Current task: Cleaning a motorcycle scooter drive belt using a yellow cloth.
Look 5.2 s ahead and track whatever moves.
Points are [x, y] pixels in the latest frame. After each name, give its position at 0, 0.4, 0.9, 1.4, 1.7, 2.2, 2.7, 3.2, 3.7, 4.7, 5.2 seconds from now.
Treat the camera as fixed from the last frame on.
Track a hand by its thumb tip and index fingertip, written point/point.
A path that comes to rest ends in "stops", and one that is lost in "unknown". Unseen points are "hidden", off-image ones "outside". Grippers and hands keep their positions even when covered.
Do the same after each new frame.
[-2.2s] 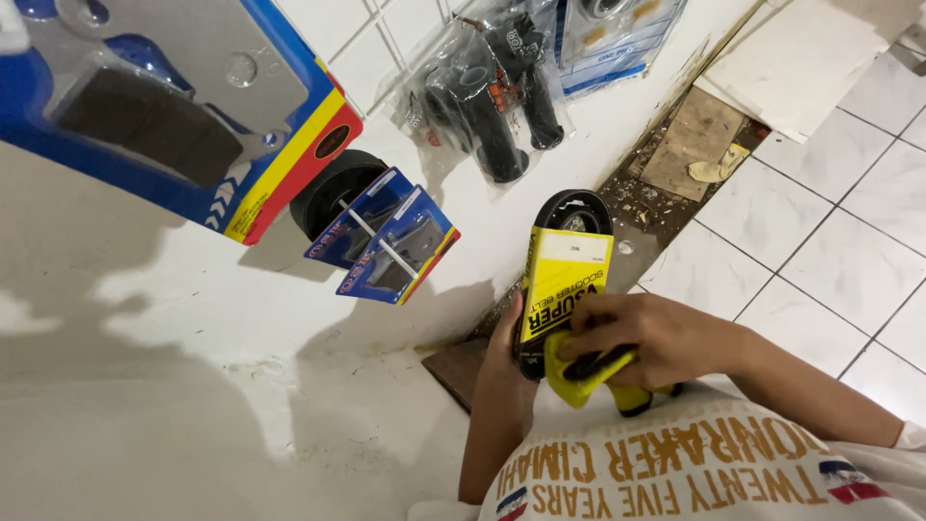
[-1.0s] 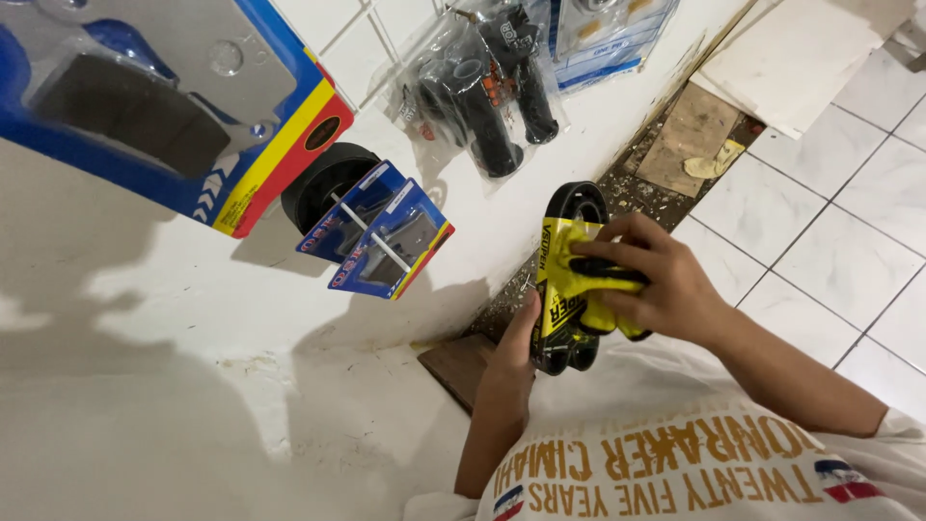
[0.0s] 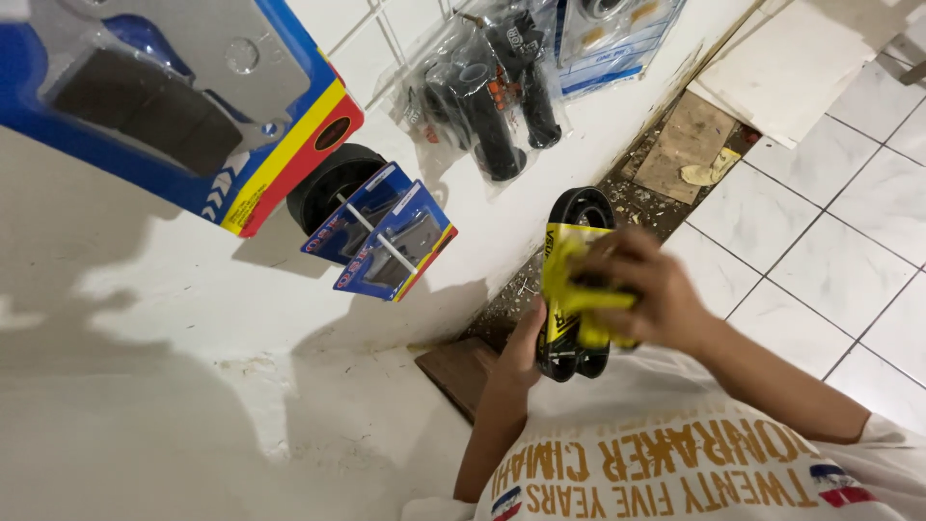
black drive belt in yellow sleeve: [567, 278] [562, 277] [565, 268] [564, 272] [552, 274] [551, 271] [549, 273] [539, 271] [544, 272] [548, 273] [555, 277]
yellow cloth: [590, 289] [597, 287] [570, 326] [553, 357] [585, 283] [572, 299] [571, 342] [573, 363] [587, 355] [578, 289] [563, 300]
left hand: [532, 300]/[571, 284] [524, 296]/[559, 284] [516, 291]/[559, 279] [515, 290]/[557, 285] [509, 292]/[542, 281] [503, 289]/[537, 271] [495, 284]/[545, 272] [487, 282]/[546, 266] [491, 286]/[537, 274] [501, 287]/[541, 270] [513, 293]/[540, 276]
right hand: [592, 298]/[581, 251] [601, 293]/[591, 247] [580, 327]/[559, 285] [579, 356]/[538, 317] [595, 305]/[568, 267] [590, 317]/[560, 280] [592, 337]/[553, 305] [592, 357]/[550, 333] [615, 369]/[560, 349] [596, 321]/[565, 279] [571, 315]/[546, 275]

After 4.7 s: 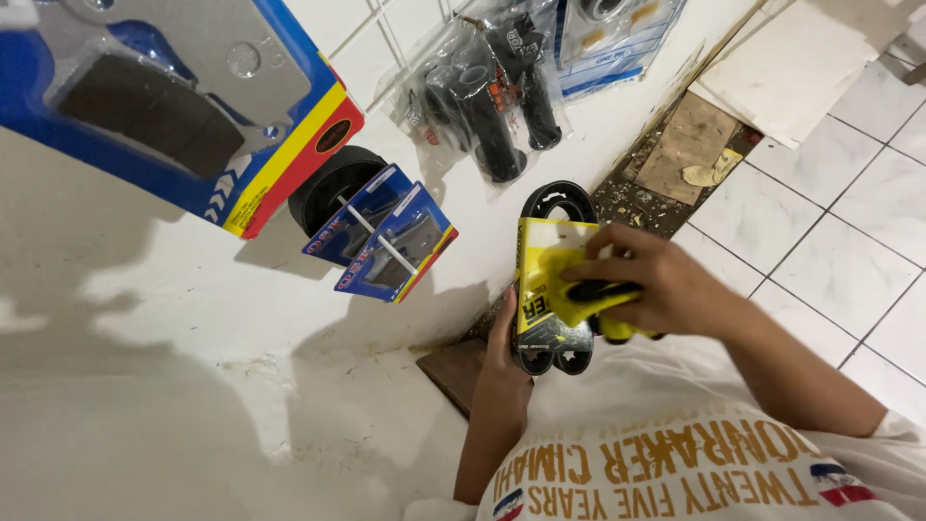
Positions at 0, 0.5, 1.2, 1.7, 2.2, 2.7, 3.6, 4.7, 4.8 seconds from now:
black drive belt in yellow sleeve: [553, 275] [559, 279] [566, 277] [560, 275] [560, 280] [566, 325] [574, 261] [557, 280] [564, 307]
yellow cloth: [583, 291] [568, 302] [578, 350] [580, 313] [581, 287] [559, 292] [556, 324] [580, 306] [577, 288]
left hand: [505, 289]/[545, 272] [517, 296]/[545, 279] [521, 296]/[560, 286] [514, 294]/[553, 280] [519, 295]/[549, 279] [527, 302]/[553, 283] [521, 301]/[557, 283] [513, 298]/[547, 282] [524, 303]/[557, 283]
right hand: [602, 323]/[569, 281] [576, 317]/[551, 277] [606, 375]/[560, 350] [603, 351]/[560, 322] [591, 312]/[559, 269] [579, 308]/[550, 265] [568, 331]/[542, 286] [591, 341]/[558, 305] [585, 313]/[556, 269]

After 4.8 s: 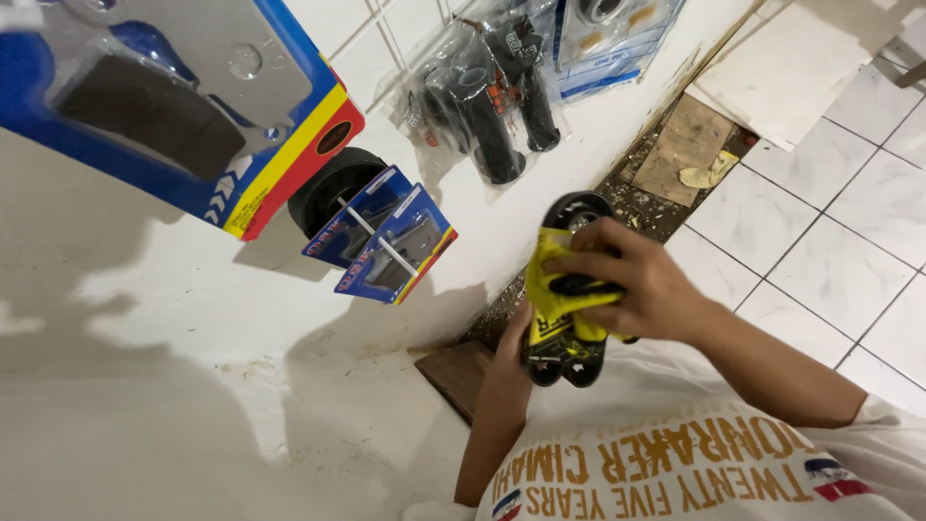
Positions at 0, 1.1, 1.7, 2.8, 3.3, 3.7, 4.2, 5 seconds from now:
black drive belt in yellow sleeve: [563, 304] [558, 267] [560, 298] [557, 302] [548, 293] [558, 309] [552, 301] [565, 313]
yellow cloth: [576, 285] [576, 313] [590, 266] [572, 298] [570, 310] [587, 276] [578, 302] [588, 260]
left hand: [523, 300]/[556, 280] [512, 297]/[544, 277] [517, 305]/[549, 287] [517, 304]/[549, 287] [504, 305]/[537, 280] [514, 310]/[547, 295] [513, 308]/[541, 293] [524, 310]/[558, 290]
right hand: [585, 311]/[555, 266] [582, 338]/[557, 309] [598, 295]/[573, 247] [567, 322]/[556, 267] [562, 334]/[552, 280] [584, 303]/[573, 248] [578, 322]/[567, 267] [577, 292]/[575, 237]

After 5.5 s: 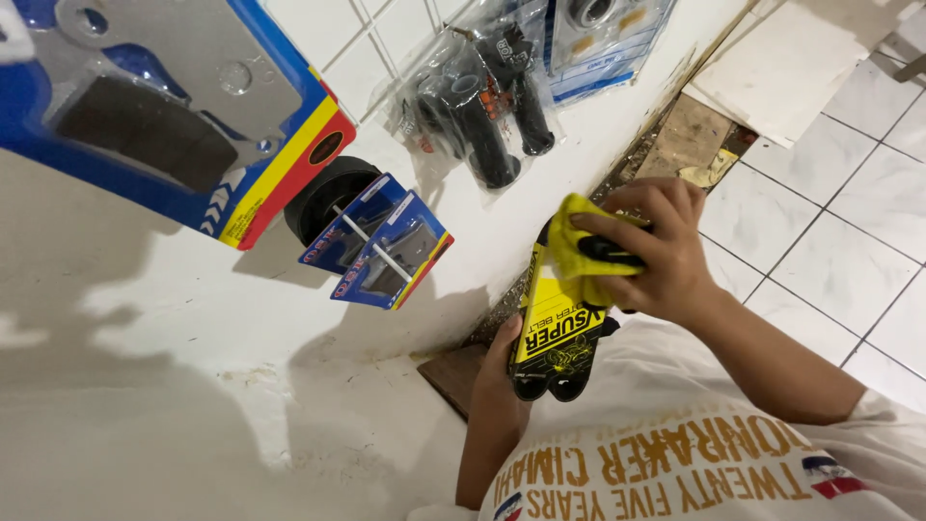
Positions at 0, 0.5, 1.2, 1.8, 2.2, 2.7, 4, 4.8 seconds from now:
yellow cloth: [589, 252] [597, 242] [600, 263] [621, 243] [612, 267] [603, 249] [610, 259] [623, 246]
left hand: [516, 316]/[551, 293] [522, 316]/[557, 296] [518, 316]/[552, 300] [521, 325]/[561, 309] [496, 321]/[556, 290] [531, 322]/[567, 306] [498, 319]/[551, 298] [506, 326]/[546, 304]
right hand: [591, 289]/[581, 221] [595, 266]/[590, 210] [608, 280]/[598, 230] [625, 256]/[617, 204] [617, 282]/[612, 230] [598, 274]/[600, 223] [611, 275]/[609, 227] [628, 262]/[622, 210]

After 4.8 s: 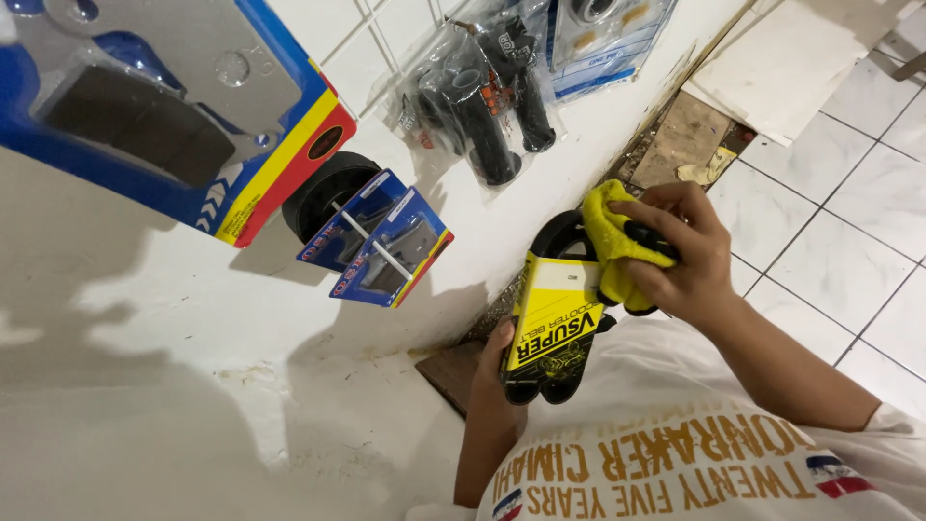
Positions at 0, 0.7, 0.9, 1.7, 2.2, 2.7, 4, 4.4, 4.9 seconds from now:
black drive belt in yellow sleeve: [557, 304] [565, 321] [560, 305] [559, 306] [529, 296] [572, 310] [555, 282] [561, 297] [569, 271]
yellow cloth: [622, 243] [589, 269] [616, 241] [616, 245] [595, 291] [610, 240] [551, 351] [575, 304] [558, 329]
left hand: [506, 323]/[545, 301] [533, 326]/[566, 310] [512, 322]/[545, 301] [510, 323]/[547, 303] [473, 312]/[522, 283] [531, 334]/[567, 312] [502, 308]/[536, 288] [524, 310]/[557, 293] [537, 314]/[572, 302]
right hand: [628, 259]/[621, 207] [579, 301]/[582, 249] [611, 258]/[614, 208] [615, 267]/[618, 211] [604, 305]/[594, 253] [602, 256]/[606, 208] [575, 370]/[544, 314] [577, 324]/[571, 260] [558, 345]/[550, 288]

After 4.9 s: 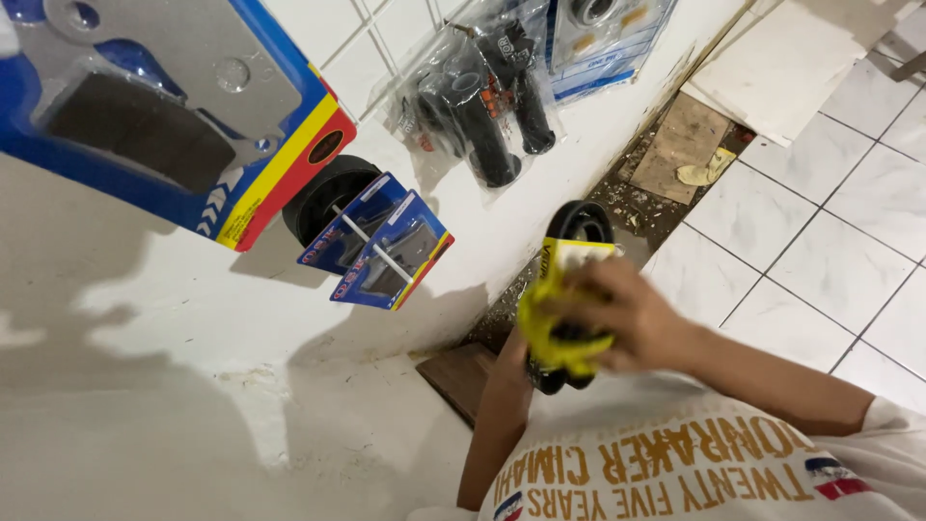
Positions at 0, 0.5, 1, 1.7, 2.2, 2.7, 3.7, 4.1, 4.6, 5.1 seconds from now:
black drive belt in yellow sleeve: [570, 271] [568, 266] [572, 273] [574, 311] [577, 310] [578, 310] [581, 309] [581, 311] [573, 311] [578, 265]
yellow cloth: [560, 329] [562, 330] [565, 330] [602, 259] [609, 257] [610, 257] [612, 258] [613, 259] [591, 298] [581, 326]
left hand: [538, 314]/[573, 302] [523, 308]/[552, 290] [526, 304]/[563, 290] [541, 320]/[576, 313] [547, 316]/[584, 304] [546, 315]/[583, 306] [549, 312]/[590, 295] [551, 312]/[586, 288] [539, 304]/[570, 284] [537, 296]/[569, 284]
right hand: [560, 345]/[552, 288] [564, 347]/[551, 295] [564, 351]/[551, 301] [610, 281]/[597, 227] [613, 276]/[604, 222] [616, 277]/[605, 224] [617, 272]/[607, 222] [617, 277]/[605, 226] [591, 329]/[577, 281] [584, 346]/[570, 299]

